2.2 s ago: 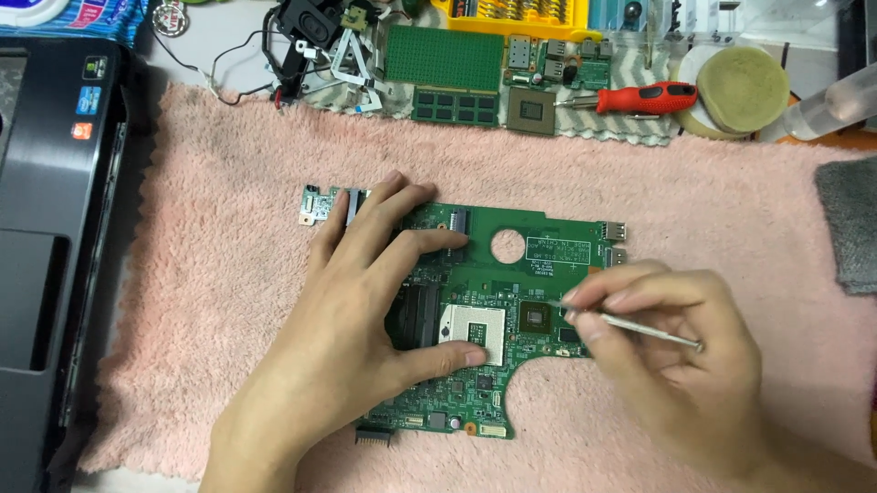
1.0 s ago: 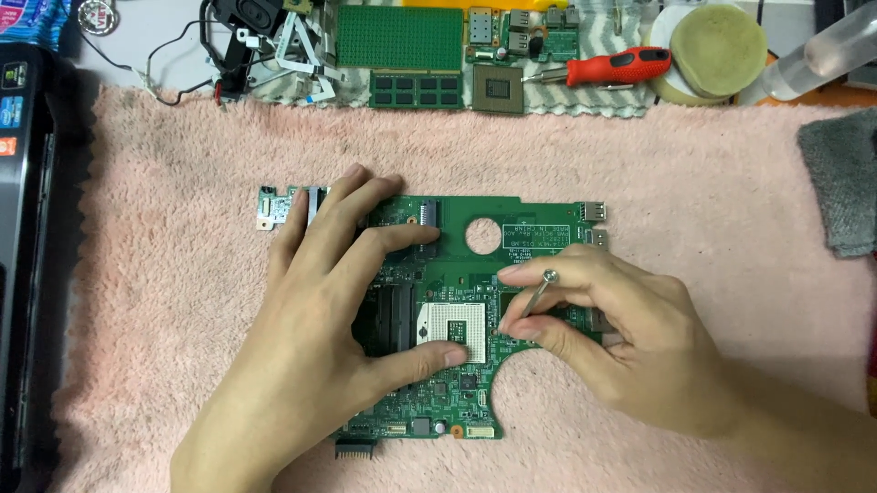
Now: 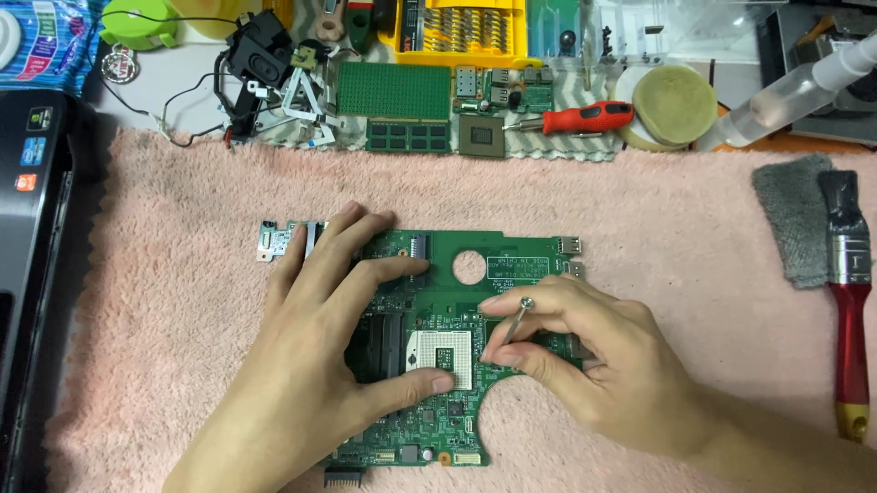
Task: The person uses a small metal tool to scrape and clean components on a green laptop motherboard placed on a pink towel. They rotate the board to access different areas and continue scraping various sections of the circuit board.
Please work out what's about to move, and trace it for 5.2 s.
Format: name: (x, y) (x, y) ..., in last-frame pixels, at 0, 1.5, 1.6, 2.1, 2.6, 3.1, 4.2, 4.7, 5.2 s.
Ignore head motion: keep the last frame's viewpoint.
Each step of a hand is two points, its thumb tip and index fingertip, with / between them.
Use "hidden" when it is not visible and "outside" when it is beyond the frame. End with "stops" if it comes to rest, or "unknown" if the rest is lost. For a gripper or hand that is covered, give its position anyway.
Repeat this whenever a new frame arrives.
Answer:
right hand: (500, 355)/(490, 307) (498, 368)/(506, 283) (498, 368)/(505, 285) (504, 358)/(517, 268) (498, 364)/(511, 280) (498, 360)/(510, 278) (497, 368)/(510, 286) (499, 366)/(511, 286) (500, 361)/(517, 282)

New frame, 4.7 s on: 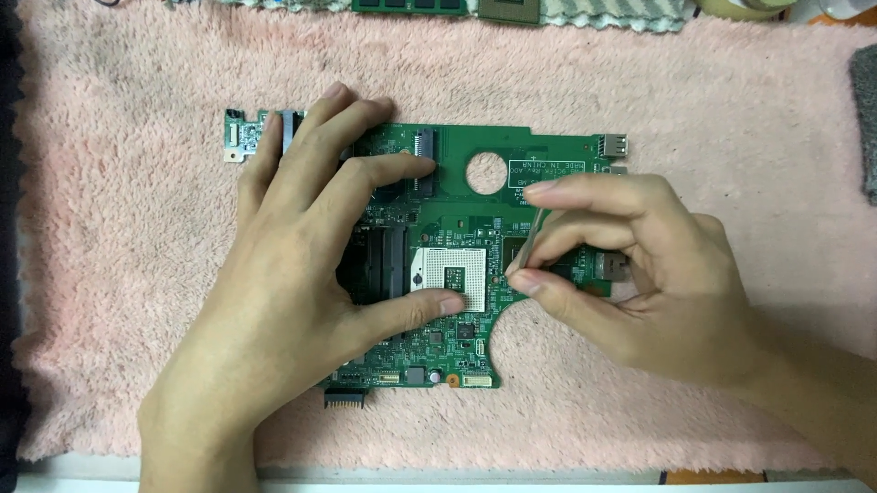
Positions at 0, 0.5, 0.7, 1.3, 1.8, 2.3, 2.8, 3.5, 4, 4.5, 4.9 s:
small silver precision screwdriver: (529, 240) (529, 238) (529, 237) (547, 227) (551, 236) (546, 246) (547, 247) (539, 245) stops
right hand: (518, 288)/(540, 194) (519, 282)/(548, 189) (519, 280)/(550, 187) (529, 269)/(571, 178) (534, 283)/(574, 192) (535, 286)/(573, 209) (537, 291)/(579, 209) (531, 284)/(568, 202) (524, 284)/(562, 190) stops

